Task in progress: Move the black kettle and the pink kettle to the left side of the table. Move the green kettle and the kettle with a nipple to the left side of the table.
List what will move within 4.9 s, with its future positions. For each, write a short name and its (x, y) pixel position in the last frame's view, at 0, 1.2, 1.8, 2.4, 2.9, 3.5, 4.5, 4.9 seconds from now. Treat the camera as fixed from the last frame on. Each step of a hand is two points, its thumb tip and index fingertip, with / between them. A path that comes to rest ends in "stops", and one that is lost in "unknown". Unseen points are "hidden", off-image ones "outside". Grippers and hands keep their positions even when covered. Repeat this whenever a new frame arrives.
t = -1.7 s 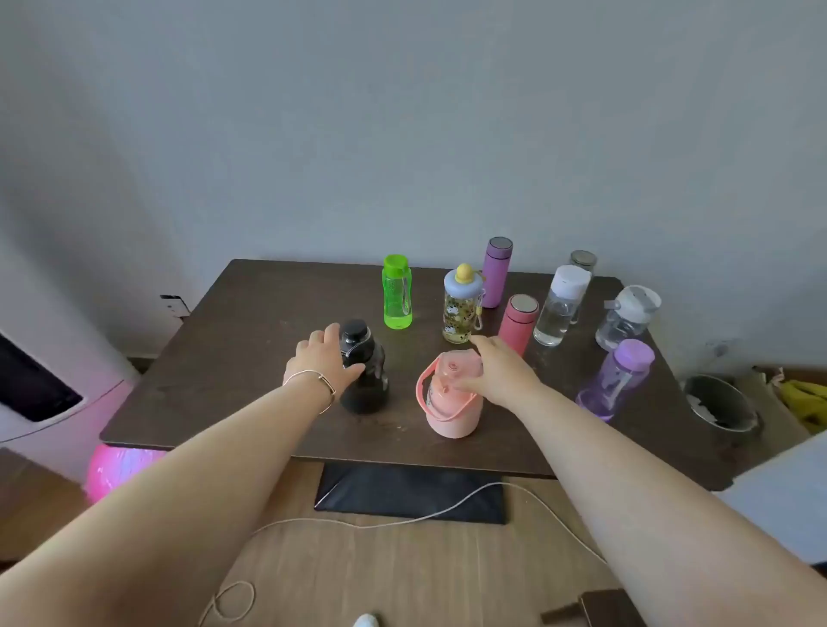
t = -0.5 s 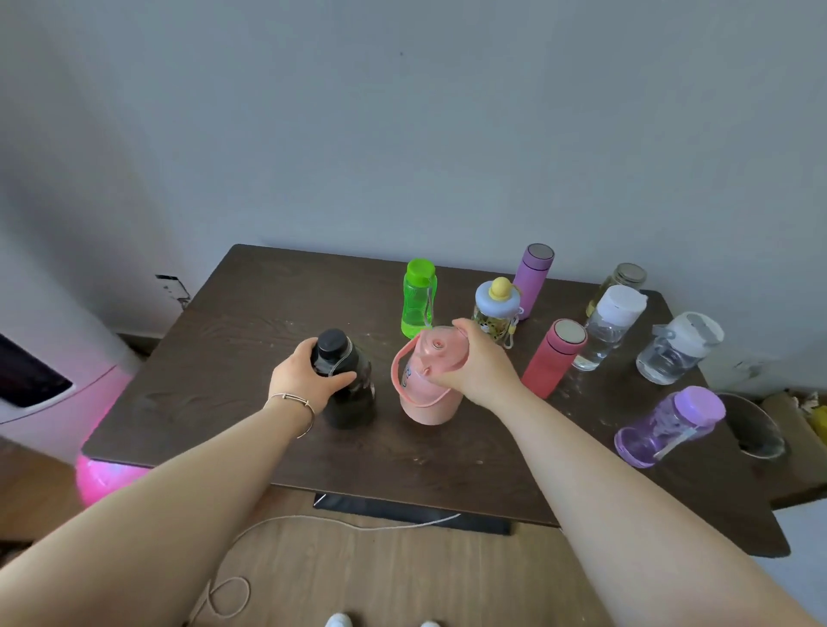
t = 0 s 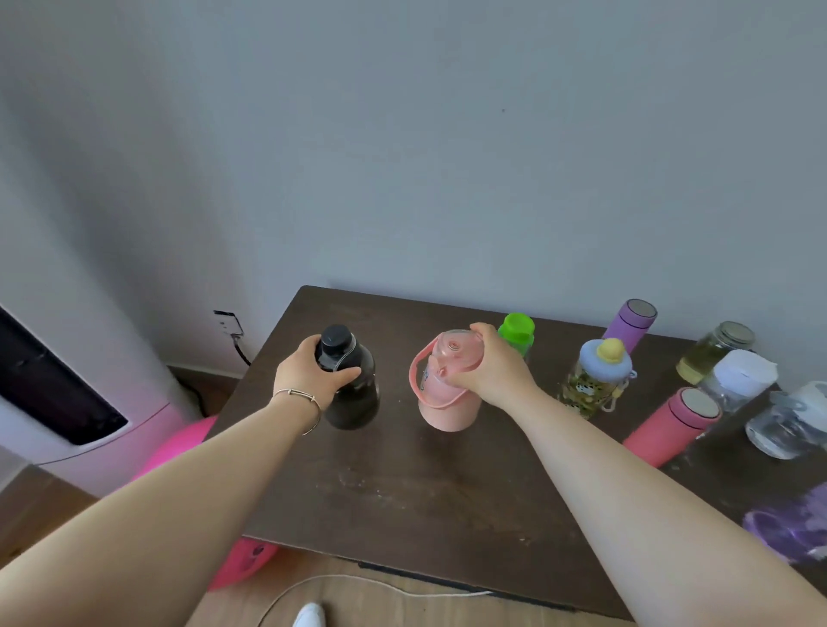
black kettle: (348, 379) (315, 272) stops
pink kettle with handle: (448, 381) (372, 290) stops
green kettle: (517, 334) (517, 334) (517, 334) (517, 334) (517, 334) (517, 334) (517, 334) (515, 351)
left hand: (356, 368)/(329, 341) (319, 273)/(307, 256) (325, 268)/(314, 253) (319, 271)/(304, 238) (312, 302)/(311, 264) (370, 333)/(367, 290) (527, 352)/(505, 307) (533, 352)/(510, 318)
right hand: (437, 372)/(470, 327) (357, 276)/(392, 257) (355, 270)/(388, 254) (361, 276)/(387, 250) (369, 313)/(386, 281) (439, 343)/(462, 304) (589, 376)/(622, 344) (579, 372)/(611, 346)

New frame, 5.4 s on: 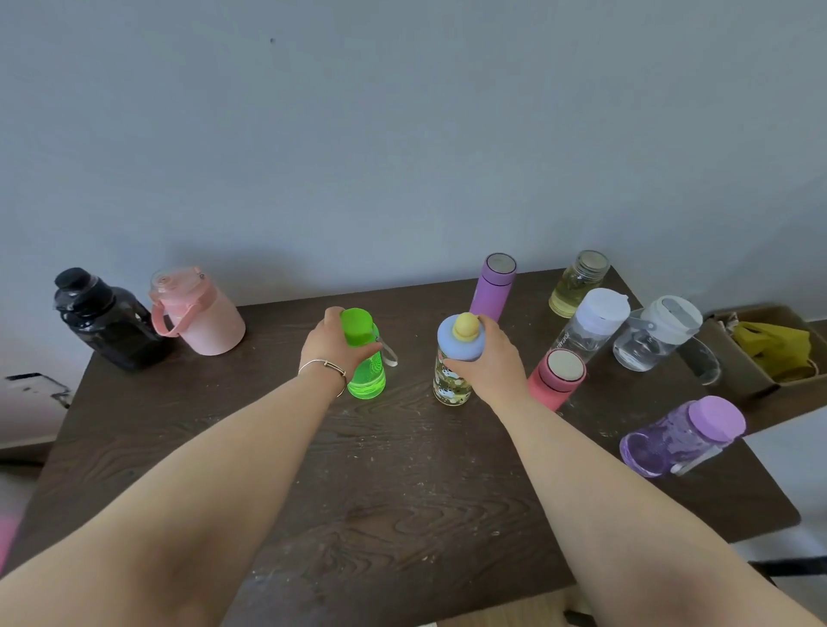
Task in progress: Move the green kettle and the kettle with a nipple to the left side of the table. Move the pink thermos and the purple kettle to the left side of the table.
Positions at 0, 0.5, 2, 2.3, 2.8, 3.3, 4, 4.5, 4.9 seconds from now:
green kettle: (363, 353) (267, 382) (96, 375) (104, 368) (108, 369) (103, 361) stops
patterned kettle with blue lid and yellow nipple: (457, 358) (373, 354) (167, 360) (171, 358) (178, 360) stops
left hand: (381, 344)/(344, 315) (283, 370)/(237, 347) (87, 372)/(52, 341) (93, 364)/(61, 334) (91, 371)/(58, 325) (115, 394)/(93, 332) (290, 476)/(288, 401) (488, 494)/(491, 417) (549, 431)/(560, 363)
right hand: (443, 358)/(467, 324) (355, 360)/(378, 316) (126, 365)/(156, 323) (133, 365)/(159, 317) (146, 378)/(175, 317) (182, 398)/(201, 343) (381, 482)/(412, 421) (577, 523)/(624, 467) (651, 465)/(709, 426)

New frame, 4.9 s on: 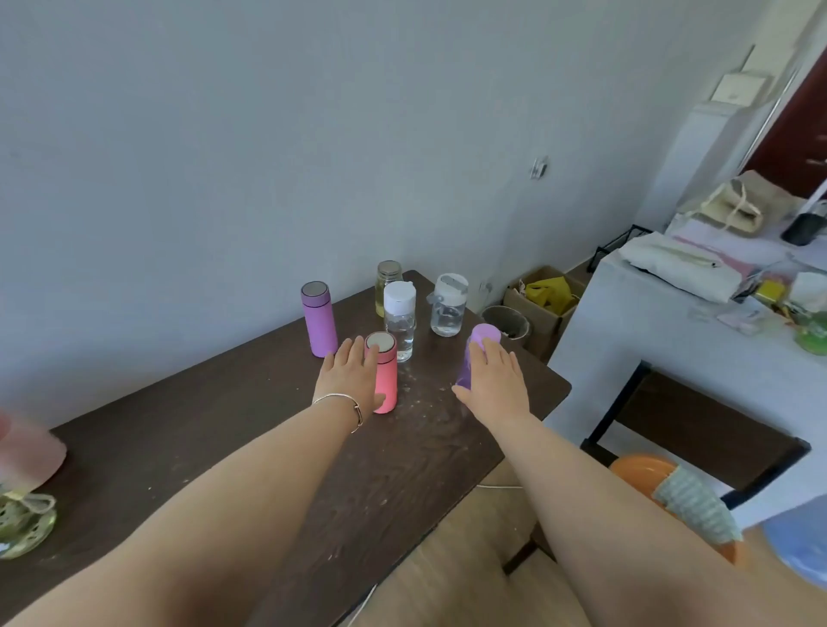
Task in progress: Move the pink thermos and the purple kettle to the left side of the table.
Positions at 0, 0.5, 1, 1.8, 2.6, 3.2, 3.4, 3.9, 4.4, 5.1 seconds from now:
pink thermos: (384, 372) (384, 376) (381, 374) (278, 452) outside outside outside outside outside outside
translucent purple kettle: (478, 349) (475, 369) (466, 358) (368, 415) (110, 570) outside outside stops
left hand: (382, 392)/(371, 339) (389, 368)/(378, 327) (389, 367)/(378, 334) (284, 446)/(244, 409) outside outside outside outside outside outside
right hand: (453, 382)/(474, 340) (464, 356)/(494, 321) (457, 346)/(481, 314) (368, 418)/(374, 368) (53, 614)/(68, 521) outside outside outside outside outside

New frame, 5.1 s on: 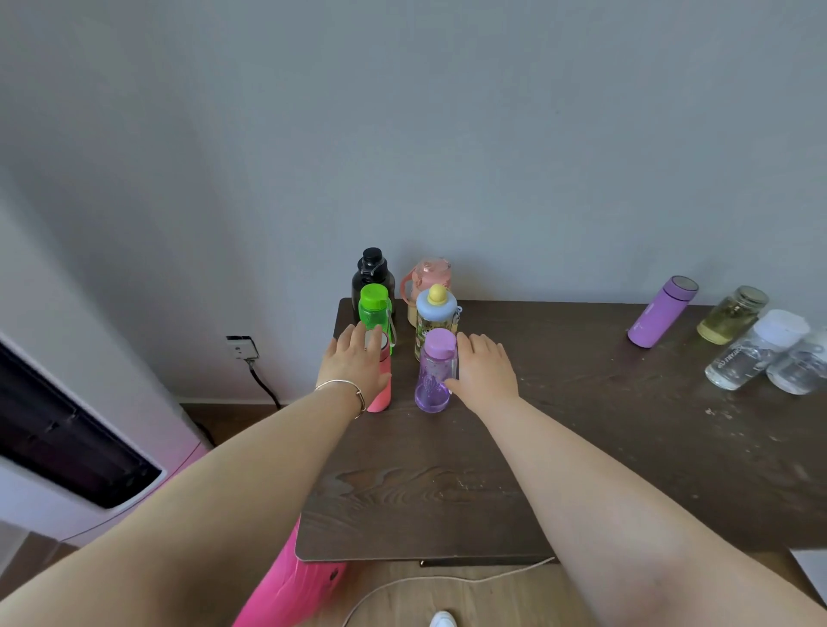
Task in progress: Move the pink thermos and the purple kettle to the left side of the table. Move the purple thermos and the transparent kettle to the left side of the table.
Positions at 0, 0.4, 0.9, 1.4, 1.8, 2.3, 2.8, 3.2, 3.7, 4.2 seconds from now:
purple thermos: (662, 312) (662, 312) (662, 312) (662, 312) (662, 312) (662, 312) (667, 314) (673, 310) (691, 325) (715, 380)
transparent kettle with white lid: (756, 349) (756, 349) (756, 349) (756, 349) (756, 349) (756, 349) (748, 346) (751, 350) (784, 356) (810, 410)
left hand: (388, 370)/(376, 323) (433, 389)/(418, 339) (581, 402)/(570, 349) (708, 394)/(700, 344) (703, 357)/(703, 312) (689, 307)/(687, 268) (682, 308)/(670, 278) (690, 306)/(676, 276) (715, 319)/(701, 286) (746, 380)/(722, 332)
right hand: (446, 378)/(461, 337) (497, 397)/(514, 349) (653, 419)/(675, 370) (787, 427)/(814, 385) (788, 385)/(822, 350) (770, 337)/(811, 311) (750, 333)/(788, 307) (752, 339)/(788, 319) (786, 345)/outside (825, 403)/outside

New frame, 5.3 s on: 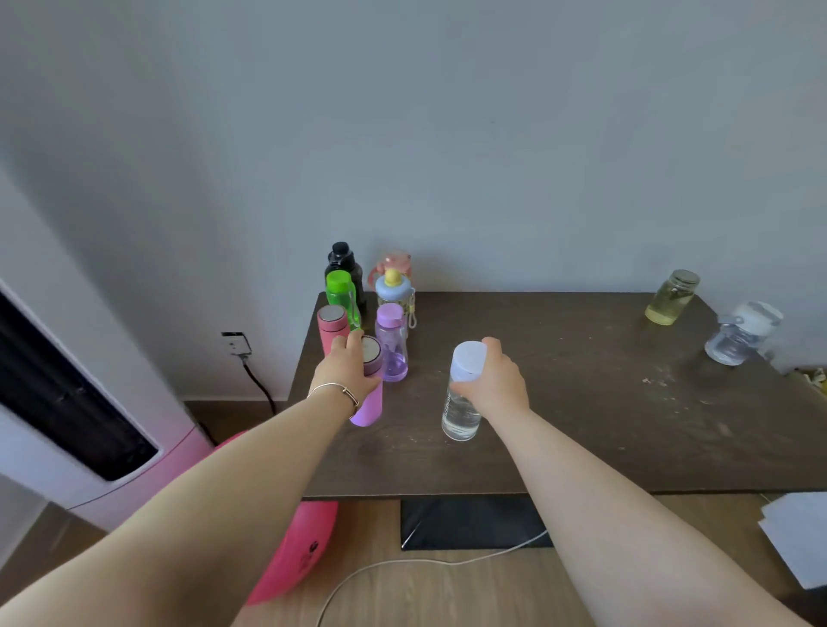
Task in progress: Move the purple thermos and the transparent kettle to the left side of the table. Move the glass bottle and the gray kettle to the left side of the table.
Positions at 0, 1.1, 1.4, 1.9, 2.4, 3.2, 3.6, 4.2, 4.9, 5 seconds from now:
purple thermos: (368, 384) (333, 383) (331, 384) (335, 387) (335, 387) (326, 386) stops
transparent kettle with white lid: (464, 390) (390, 376) (385, 378) (387, 380) stops
left hand: (376, 377)/(360, 336) (333, 376)/(320, 342) (330, 378)/(319, 342) (334, 384)/(324, 346) (334, 383)/(322, 340) (417, 375)/(418, 325) (538, 388)/(540, 341) (658, 361)/(661, 320) (685, 308)/(688, 276) (687, 304)/(690, 273)
right hand: (454, 386)/(483, 346) (376, 375)/(399, 340) (370, 377)/(395, 338) (374, 381)/(398, 341) (375, 384)/(398, 340) (474, 377)/(484, 332) (619, 400)/(631, 354) (748, 393)/(765, 352) (760, 327)/(789, 302) (755, 326)/(785, 300)

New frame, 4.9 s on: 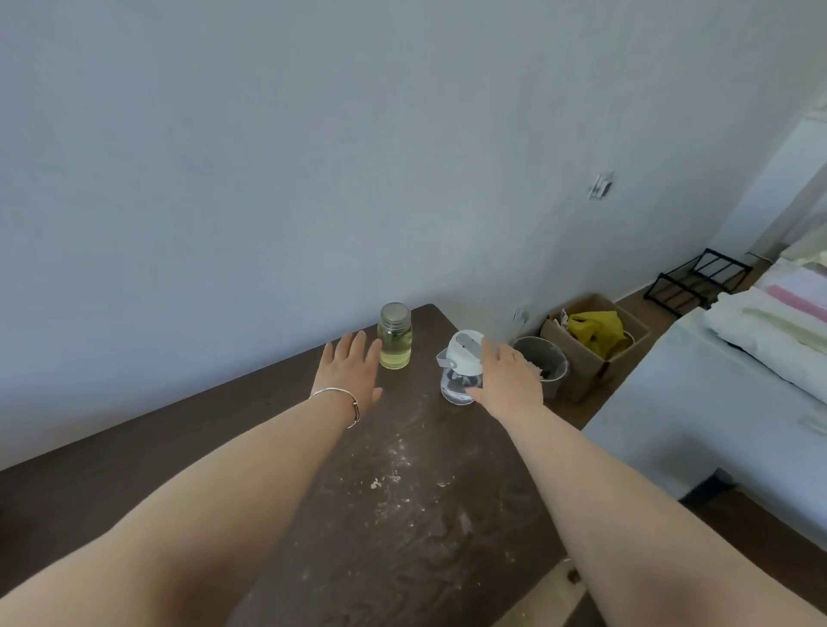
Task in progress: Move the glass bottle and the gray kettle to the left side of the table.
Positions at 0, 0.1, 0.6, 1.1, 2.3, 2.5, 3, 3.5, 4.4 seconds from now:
glass bottle with metal lid: (394, 336) (394, 336) (399, 336) (395, 336) (291, 457) (256, 503) outside outside outside
clear kettle with gray lid: (461, 367) (461, 367) (458, 370) (459, 371) (410, 438) (390, 466) (305, 586) outside outside
left hand: (381, 387)/(374, 338) (387, 373)/(381, 327) (412, 337)/(387, 307) (414, 332)/(386, 314) (306, 459)/(268, 424) (272, 508)/(226, 473) outside outside outside
right hand: (464, 384)/(484, 340) (463, 377)/(483, 333) (452, 369)/(474, 334) (451, 373)/(475, 337) (379, 466)/(429, 412) (356, 505)/(408, 437) outside/(314, 568) outside outside

